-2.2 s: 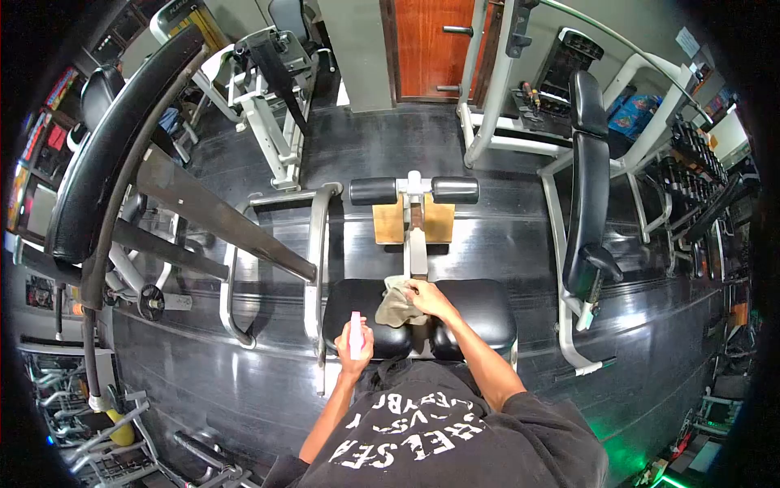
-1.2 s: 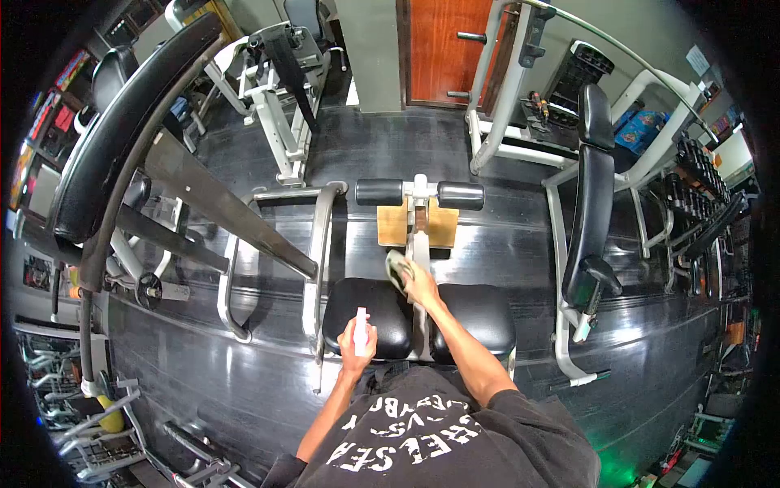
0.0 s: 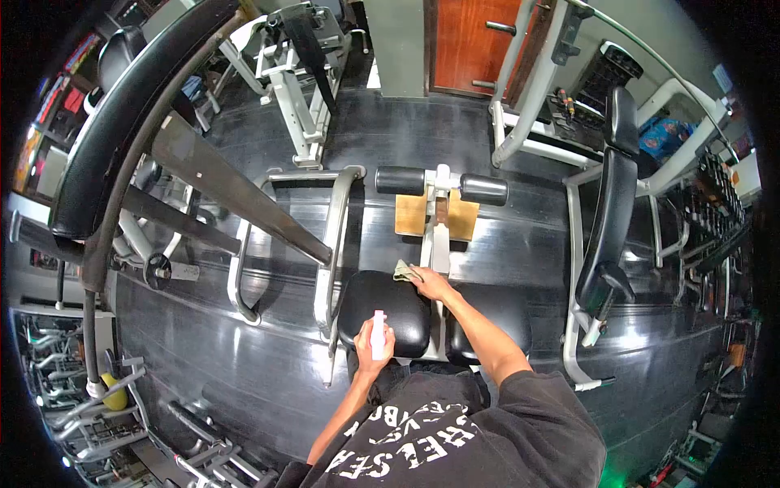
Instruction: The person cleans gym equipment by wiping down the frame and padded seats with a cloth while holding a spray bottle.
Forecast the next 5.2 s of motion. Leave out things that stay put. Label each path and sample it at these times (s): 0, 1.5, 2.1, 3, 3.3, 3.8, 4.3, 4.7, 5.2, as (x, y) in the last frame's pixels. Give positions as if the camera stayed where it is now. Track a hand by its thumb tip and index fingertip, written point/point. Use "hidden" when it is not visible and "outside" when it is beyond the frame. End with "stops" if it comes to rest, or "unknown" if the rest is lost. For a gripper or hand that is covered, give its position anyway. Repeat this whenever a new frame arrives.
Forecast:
pink and white spray bottle: (378, 334) (383, 337) (375, 331) (289, 427) (285, 437) (304, 418) (312, 397) (311, 413) (306, 411)
beige cleaning cloth: (406, 272) (425, 276) (433, 293) (317, 379) (346, 374) (375, 351) (366, 341) (339, 329) (379, 349)
left hand: (389, 325)/(383, 320) (386, 325)/(382, 317) (386, 326)/(380, 314) (295, 418)/(288, 409) (291, 429)/(283, 420) (311, 406)/(306, 398) (316, 384)/(308, 378) (312, 399)/(296, 395) (309, 400)/(306, 398)
right hand: (411, 275)/(409, 264) (421, 272)/(422, 275) (431, 302)/(435, 295) (328, 386)/(330, 372) (358, 367)/(351, 359) (384, 351)/(378, 335) (375, 348)/(356, 339) (338, 352)/(338, 344) (384, 371)/(378, 359)

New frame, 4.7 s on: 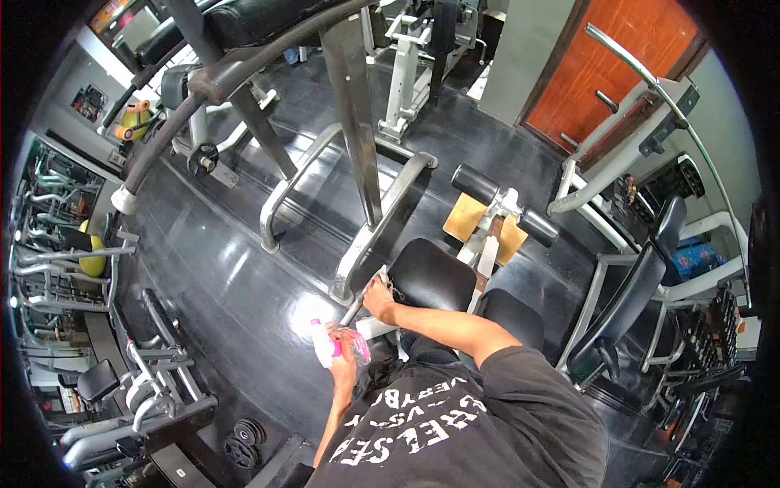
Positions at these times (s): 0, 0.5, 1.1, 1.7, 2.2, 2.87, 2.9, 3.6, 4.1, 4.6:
pink and white spray bottle: (335, 344) (331, 340) (347, 349) (336, 339) (343, 327) (355, 320) (356, 319) (319, 332) (284, 342) (277, 345)
beige cleaning cloth: (383, 281) (416, 312) (450, 339) (376, 275) (397, 249) (474, 279) (477, 284) (480, 299) (435, 316) (385, 287)
left hand: (343, 330)/(329, 319) (339, 329)/(338, 327) (359, 340)/(356, 331) (347, 328)/(342, 319) (353, 315)/(345, 308) (365, 307)/(357, 299) (367, 307)/(359, 299) (330, 327)/(330, 331) (296, 337)/(291, 323) (289, 338)/(284, 323)
right hand: (372, 301)/(374, 294) (412, 334)/(410, 322) (456, 339)/(456, 326) (382, 286)/(379, 269) (387, 252)/(390, 248) (465, 270)/(464, 277) (468, 277)/(467, 283) (478, 299)/(487, 296) (429, 312)/(442, 315) (379, 295)/(384, 282)

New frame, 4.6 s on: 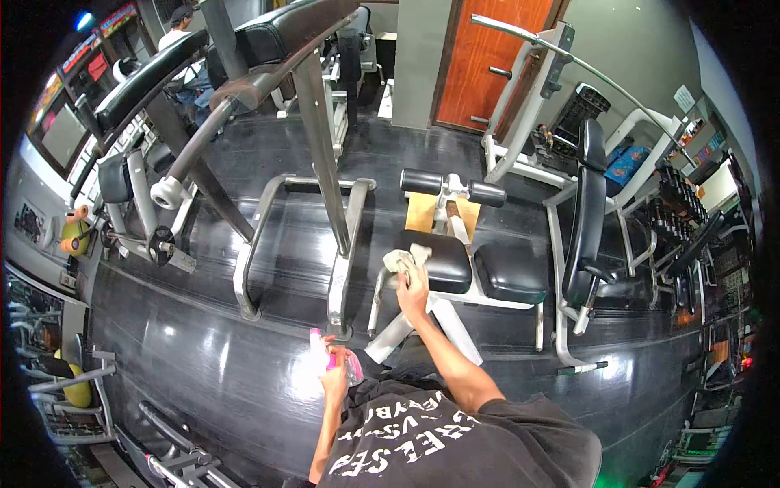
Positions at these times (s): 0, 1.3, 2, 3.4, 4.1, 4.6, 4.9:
pink and white spray bottle: (330, 357) (359, 337) (366, 338) (340, 355) (331, 367) (334, 365) (327, 378)
beige cleaning cloth: (405, 261) (457, 322) (439, 321) (359, 282) (362, 322) (398, 302) (383, 286)
left hand: (340, 343)/(329, 332) (373, 338)/(368, 330) (372, 341)/(366, 337) (352, 348)/(347, 337) (340, 361)/(331, 347) (344, 358)/(338, 348) (336, 370)/(325, 356)
right hand: (402, 271)/(402, 257) (463, 317)/(463, 309) (443, 315)/(442, 311) (367, 286)/(359, 280) (369, 329)/(362, 324) (400, 287)/(400, 286) (382, 284)/(385, 278)

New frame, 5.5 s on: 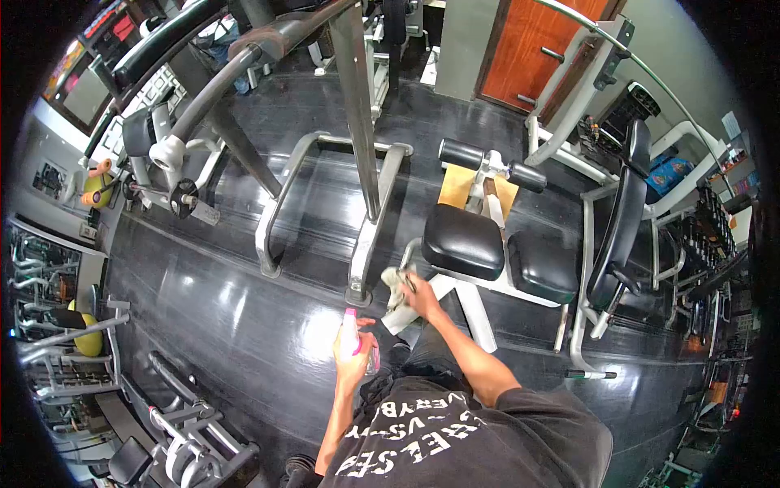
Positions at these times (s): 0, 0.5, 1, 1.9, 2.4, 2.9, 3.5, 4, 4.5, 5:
pink and white spray bottle: (356, 338) (338, 362) (351, 342) (357, 346) (370, 336) (410, 303) (464, 272) (439, 276) (368, 288) (354, 287)
beige cleaning cloth: (397, 285) (387, 262) (407, 310) (406, 308) (415, 270) (459, 290) (549, 315) (555, 312) (476, 288) (439, 285)
left hand: (367, 333)/(363, 316) (350, 353)/(340, 340) (362, 336)/(356, 323) (370, 340)/(364, 325) (385, 329)/(379, 318) (426, 298)/(426, 287) (477, 272)/(482, 255) (453, 278)/(457, 265) (387, 288)/(390, 277) (370, 289)/(375, 277)
right hand: (402, 283)/(401, 270) (383, 256)/(387, 257) (416, 306)/(418, 302) (410, 297)/(404, 295) (427, 260)/(413, 258) (474, 277)/(459, 273) (564, 313)/(560, 305) (560, 305)/(557, 308) (482, 278)/(489, 284) (455, 276)/(449, 276)

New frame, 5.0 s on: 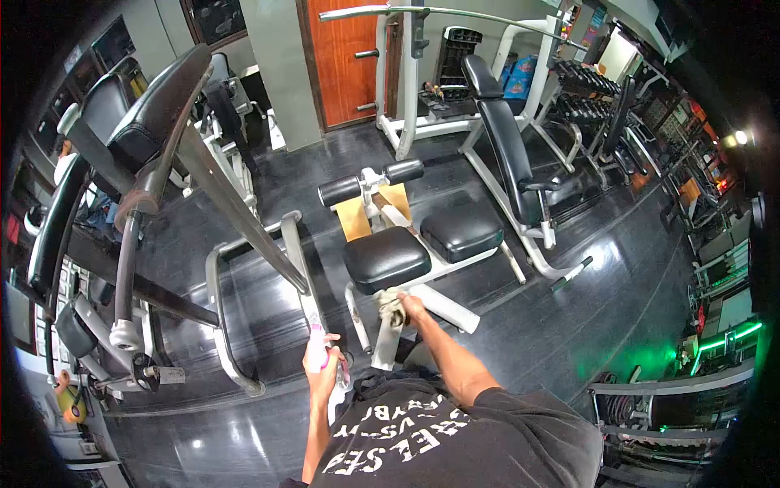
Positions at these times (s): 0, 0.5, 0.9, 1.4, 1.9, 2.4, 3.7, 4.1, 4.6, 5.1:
pink and white spray bottle: (323, 354) (357, 332) (388, 314) (415, 294) (412, 321) (409, 382) (446, 302) (442, 270) (439, 257) (431, 254)
beige cleaning cloth: (390, 306) (472, 275) (418, 299) (498, 267) (406, 306) (381, 309) (490, 265) (489, 218) (446, 175) (419, 205)
left hand: (336, 347)/(332, 335) (370, 328)/(367, 313) (400, 308)/(397, 296) (428, 288)/(417, 272) (424, 309)/(411, 300) (414, 366)/(401, 363) (458, 297)/(452, 293) (453, 266)/(443, 270) (445, 255)/(438, 256) (439, 251)/(432, 252)
right hand: (397, 290)/(393, 294) (475, 262)/(474, 260) (421, 283)/(416, 287) (497, 253)/(496, 255) (404, 293)/(403, 293) (382, 290)/(373, 297) (494, 261)/(489, 241) (499, 209)/(491, 190) (455, 163)/(448, 155) (419, 198)/(412, 194)

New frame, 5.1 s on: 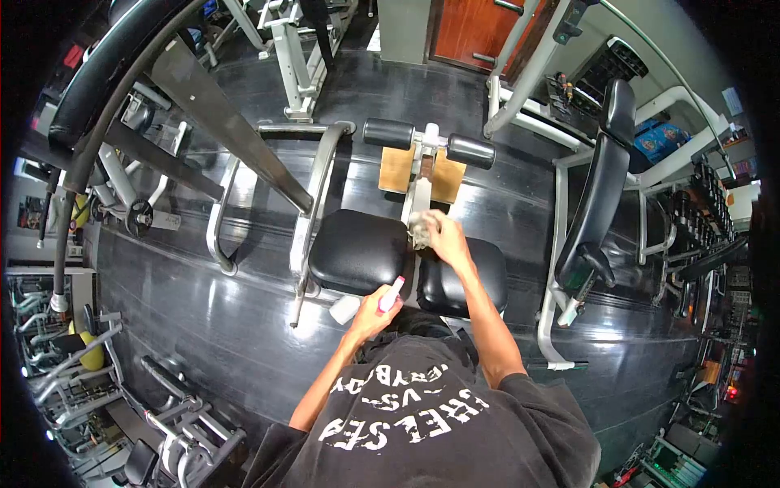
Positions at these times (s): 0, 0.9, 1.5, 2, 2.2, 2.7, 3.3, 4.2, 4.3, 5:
pink and white spray bottle: (391, 295) (363, 297) (361, 298) (362, 298) (363, 299) (360, 305) (368, 299) (389, 299) (393, 300) (368, 349)
beige cleaning cloth: (422, 228) (417, 265) (419, 257) (412, 275) (411, 296) (432, 195) (412, 272) (501, 298) (476, 297) (467, 296)
left hand: (401, 299)/(395, 293) (379, 298)/(377, 295) (378, 300)/(376, 294) unknown
right hand: (428, 220)/(424, 210) (403, 324)/(394, 318) (402, 298)/(413, 257) (411, 298)/(411, 294) (413, 300)/(412, 296) (423, 217)/(427, 207) (415, 301)/(411, 295) (522, 291)/(516, 281) (496, 289)/(492, 284) (477, 303)/(479, 284)

